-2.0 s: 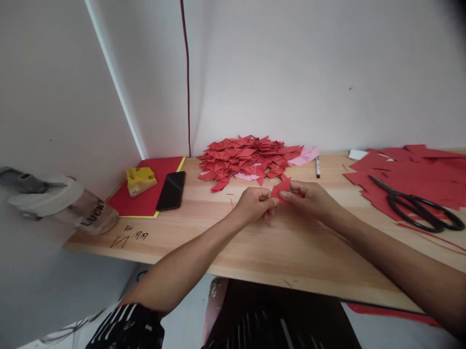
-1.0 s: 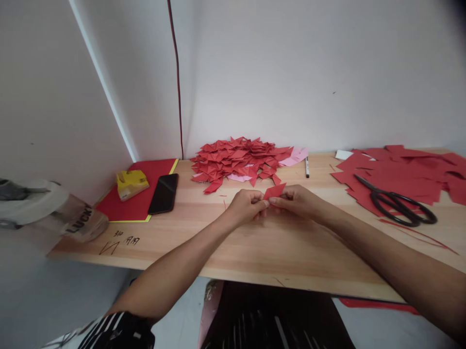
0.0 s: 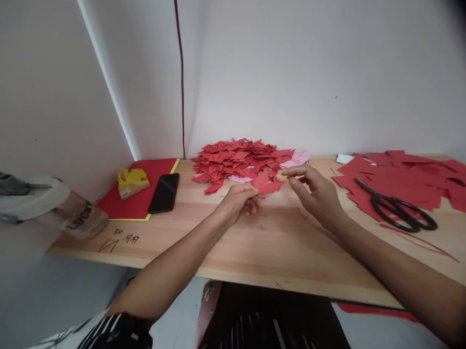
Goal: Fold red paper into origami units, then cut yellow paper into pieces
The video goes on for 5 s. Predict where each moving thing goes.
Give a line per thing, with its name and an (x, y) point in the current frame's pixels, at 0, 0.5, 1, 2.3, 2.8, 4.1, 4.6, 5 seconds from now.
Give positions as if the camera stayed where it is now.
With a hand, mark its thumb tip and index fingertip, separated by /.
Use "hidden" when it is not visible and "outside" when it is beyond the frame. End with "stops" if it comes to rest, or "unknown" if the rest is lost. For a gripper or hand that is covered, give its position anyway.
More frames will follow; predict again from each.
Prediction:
small folded red origami paper: (266, 185) (267, 187) (266, 187) (269, 190) (271, 189) (270, 190) (275, 193) (267, 205)
left hand: (258, 191)/(261, 199) (264, 195)/(266, 204) (266, 197)/(266, 204) (266, 201)/(268, 208) (267, 199)/(266, 206) (266, 199)/(264, 208) (270, 201)/(265, 209) (266, 195)/(260, 201)
right hand: (290, 180)/(282, 176) (276, 196)/(271, 197) (273, 198)/(268, 199) (269, 197)/(271, 200) (270, 196)/(272, 199) unknown

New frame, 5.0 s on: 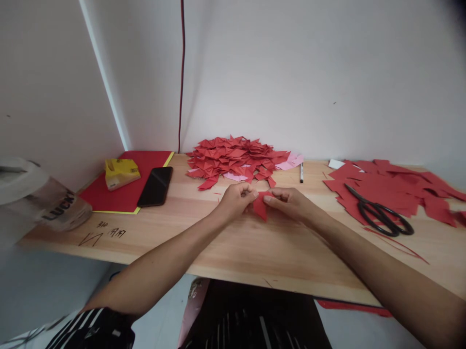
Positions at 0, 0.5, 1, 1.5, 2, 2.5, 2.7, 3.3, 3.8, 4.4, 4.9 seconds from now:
small folded red origami paper: (261, 204) (259, 205) (265, 211) (263, 206) (256, 196) (261, 187) (260, 189) (263, 181) (266, 180) stops
left hand: (261, 194)/(254, 199) (262, 199)/(258, 198) (263, 205)/(261, 199) (262, 199)/(257, 190) (260, 190)/(253, 185) (248, 184)/(253, 184) (268, 194)/(264, 189) (259, 190)/(264, 194) (266, 194)/(268, 195) (264, 192)/(264, 191) (266, 196)/(263, 197)

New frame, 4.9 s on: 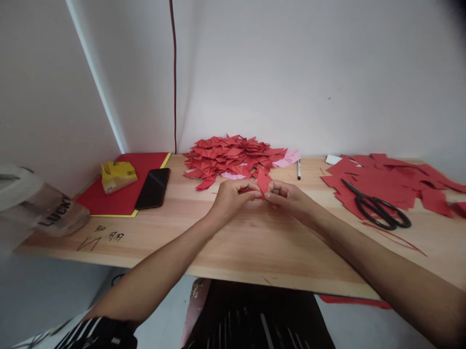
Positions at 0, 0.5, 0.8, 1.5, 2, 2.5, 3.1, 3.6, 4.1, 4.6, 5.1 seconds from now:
left hand: (263, 194)/(261, 195) (261, 193)/(254, 194) (261, 193)/(254, 194) (259, 193)/(254, 193) (256, 193)/(256, 191) (254, 193)/(253, 193) (256, 195)/(254, 196) (253, 194)/(253, 192) (267, 194)/(258, 192) (262, 191)/(258, 196) (261, 189)/(258, 191)
right hand: (262, 194)/(270, 199) (261, 197)/(269, 200) (261, 197)/(269, 201) (261, 197)/(268, 201) (260, 199)/(262, 200) (258, 201)/(261, 203) (257, 199)/(262, 203) (252, 205)/(260, 205) (259, 198)/(263, 199) (258, 198)/(261, 201) (260, 194)/(261, 197)

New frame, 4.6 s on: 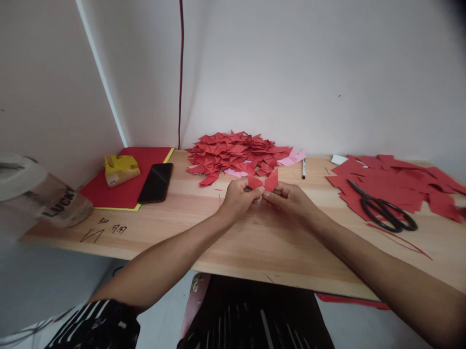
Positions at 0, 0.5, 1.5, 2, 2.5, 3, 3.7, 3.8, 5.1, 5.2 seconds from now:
left hand: (266, 188)/(261, 194) (265, 186)/(262, 188) (262, 188)/(258, 186) (261, 187)/(257, 184) (263, 189)/(259, 187) (263, 190)/(257, 189) (265, 193)/(257, 190) (267, 194)/(257, 192) (260, 193)/(256, 191) (259, 190)/(254, 188)
right hand: (262, 195)/(264, 199) (264, 191)/(264, 195) (267, 190)/(268, 186) (267, 189)/(266, 186) (266, 193)/(264, 182) (266, 195)/(268, 189) (266, 196)/(265, 196) (266, 195)/(264, 197) (266, 194)/(266, 190) (267, 191)/(269, 181)

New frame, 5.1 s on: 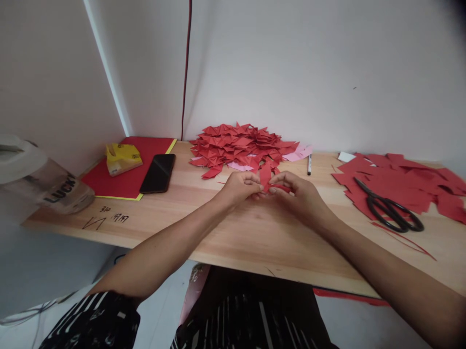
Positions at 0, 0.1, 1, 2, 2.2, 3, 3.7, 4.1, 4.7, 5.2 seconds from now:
left hand: (264, 188)/(260, 185) (264, 184)/(259, 182) (268, 186)/(267, 192) (266, 186)/(266, 188) (268, 183)/(264, 186) (266, 179)/(263, 179) (269, 184)/(267, 181) (270, 180)/(264, 175) (275, 185)/(269, 184) (271, 182)/(269, 184)
right hand: (271, 189)/(271, 185) (272, 186)/(274, 176) (272, 184)/(274, 190) (274, 181)/(276, 186) (274, 182)/(274, 183) (282, 179)/(279, 175) (276, 188)/(277, 182) (276, 187)/(273, 179) (274, 182)/(273, 183) (271, 185)/(270, 182)

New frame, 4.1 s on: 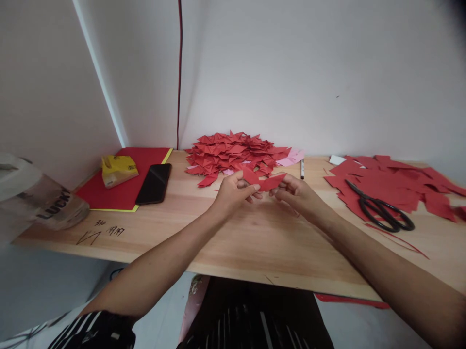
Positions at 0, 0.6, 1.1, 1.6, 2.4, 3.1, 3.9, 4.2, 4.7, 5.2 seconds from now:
left hand: (264, 187)/(259, 181) (269, 191)/(263, 191) (265, 188)/(263, 190) (267, 189)/(265, 190) (263, 190)/(257, 184) (263, 193)/(256, 189) (259, 193)/(254, 189) (258, 190)/(255, 183) (265, 187)/(258, 186) (261, 190)/(254, 193)
right hand: (270, 193)/(267, 185) (268, 188)/(267, 189) (265, 191)/(264, 188) (265, 194)/(267, 194) (268, 189)/(271, 190) (267, 192)/(268, 192) (266, 193)/(264, 193) (266, 192)/(263, 190) (266, 192)/(264, 193) (264, 195)/(266, 199)

